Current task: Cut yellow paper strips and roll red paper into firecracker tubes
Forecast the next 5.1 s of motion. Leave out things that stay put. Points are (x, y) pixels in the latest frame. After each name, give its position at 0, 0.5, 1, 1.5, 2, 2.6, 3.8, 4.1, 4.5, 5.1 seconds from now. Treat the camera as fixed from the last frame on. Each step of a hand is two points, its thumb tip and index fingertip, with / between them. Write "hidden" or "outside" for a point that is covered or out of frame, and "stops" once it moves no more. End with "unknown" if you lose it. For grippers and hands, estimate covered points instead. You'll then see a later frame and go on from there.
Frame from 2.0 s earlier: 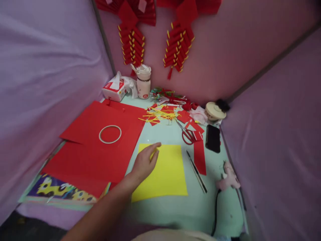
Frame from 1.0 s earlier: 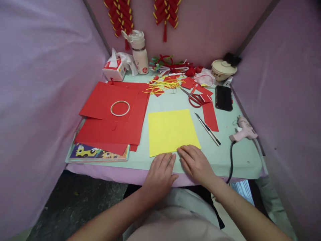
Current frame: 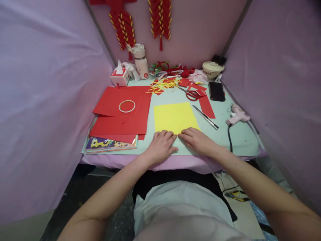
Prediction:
left hand: (178, 147)/(178, 137) (171, 144)/(171, 139) (159, 147)/(160, 141) (155, 148)/(155, 142) (177, 139)/(180, 138) (176, 139)/(177, 139) (161, 142)/(165, 139) (176, 139)/(179, 140) (169, 142)/(171, 143) (154, 146)/(157, 142)
right hand: (184, 140)/(178, 138) (189, 136)/(184, 137) (201, 135)/(195, 135) (210, 134)/(202, 133) (189, 136)/(181, 136) (188, 137)/(183, 136) (206, 135)/(196, 133) (186, 138)/(178, 136) (190, 137)/(184, 137) (209, 137)/(200, 136)

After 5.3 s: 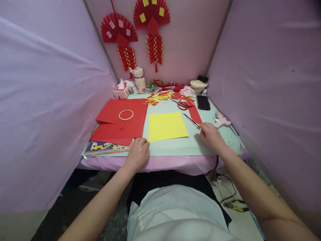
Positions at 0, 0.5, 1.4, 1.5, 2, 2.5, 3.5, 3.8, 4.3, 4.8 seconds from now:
silver craft knife: (194, 123) (194, 123) (194, 123) (194, 123) (193, 122) (199, 139) (197, 143) stops
left hand: (147, 147)/(150, 146) (147, 146)/(149, 140) (150, 148)/(153, 143) (148, 148)/(151, 144) (173, 139)/(177, 135) (183, 147)/(185, 139) (184, 154)/(187, 138) (186, 153)/(188, 138) stops
right hand: (202, 131)/(195, 129) (186, 131)/(181, 129) (186, 142)/(184, 140) (189, 143)/(186, 140) (193, 123)/(194, 121) (205, 142)/(201, 139) (206, 148)/(199, 142) stops

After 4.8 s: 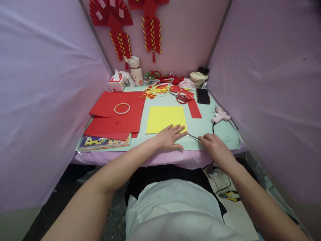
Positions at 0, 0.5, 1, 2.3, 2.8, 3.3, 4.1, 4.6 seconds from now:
silver craft knife: (197, 139) (194, 139) (193, 138) (191, 136) (190, 136) (190, 137) (185, 138) (184, 137)
left hand: (185, 150)/(187, 132) (180, 150)/(184, 130) (178, 151)/(183, 132) (177, 150)/(180, 130) (172, 150)/(175, 130) unknown
right hand: (204, 144)/(197, 137) (202, 143)/(196, 137) (201, 143)/(194, 138) (198, 139)/(192, 136) (197, 140)/(192, 135) (196, 139)/(190, 136) (194, 140)/(187, 137) (191, 139)/(185, 137)

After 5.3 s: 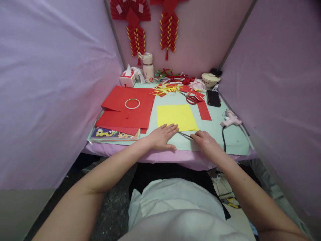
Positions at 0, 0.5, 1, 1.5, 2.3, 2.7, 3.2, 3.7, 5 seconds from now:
silver craft knife: (190, 137) (190, 135) (189, 135) (187, 136) (184, 136) (183, 137) (180, 137) (178, 136) (176, 136)
left hand: (178, 151)/(180, 129) (174, 151)/(177, 130) (175, 151)/(177, 130) (175, 152)/(176, 130) (169, 153)/(171, 130) (169, 153)/(170, 130) (169, 153)/(170, 129) (165, 152)/(167, 131) (165, 150)/(172, 131)
right hand: (197, 140)/(190, 137) (195, 137)/(192, 136) (196, 138)/(191, 137) (193, 139)/(189, 139) (191, 139)/(186, 138) (190, 140)/(185, 140) (188, 140)/(182, 139) (186, 140)/(181, 138) (183, 139)/(180, 140)

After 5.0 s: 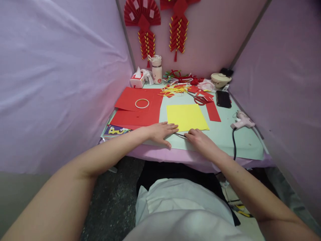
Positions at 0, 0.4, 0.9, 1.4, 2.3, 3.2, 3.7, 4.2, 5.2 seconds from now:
silver craft knife: (183, 136) (182, 138) (225, 128) (206, 124) (215, 113) (211, 110) (215, 113) stops
thin yellow paper strip: hidden hidden (189, 130) (188, 129) (176, 79) hidden hidden hidden hidden
left hand: (172, 149)/(179, 131) (171, 151)/(179, 130) (175, 133)/(174, 127) (174, 130)/(174, 131) (173, 77)/(173, 79) (180, 133)/(181, 126) (181, 133)/(180, 134) (180, 130)/(179, 132) (190, 131)/(187, 133)
right hand: (191, 139)/(187, 140) (189, 140)/(184, 141) (226, 132)/(222, 130) (206, 126)/(205, 129) (210, 113)/(208, 111) (210, 115)/(210, 110) (197, 134)/(197, 135) (199, 131)/(197, 134) (205, 134)/(205, 135)

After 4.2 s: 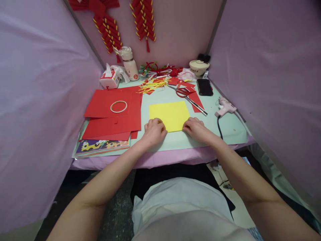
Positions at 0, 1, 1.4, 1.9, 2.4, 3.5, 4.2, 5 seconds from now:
left hand: (164, 130)/(164, 132) (176, 129)/(173, 131) (183, 128)/(175, 129) (186, 126)/(176, 126) stops
right hand: (184, 127)/(184, 131) (191, 129)/(191, 130) (192, 127)/(191, 130) (193, 126)/(193, 128) (195, 126)/(195, 128) (203, 123)/(200, 125) (196, 134)/(188, 129) (202, 133)/(194, 129)

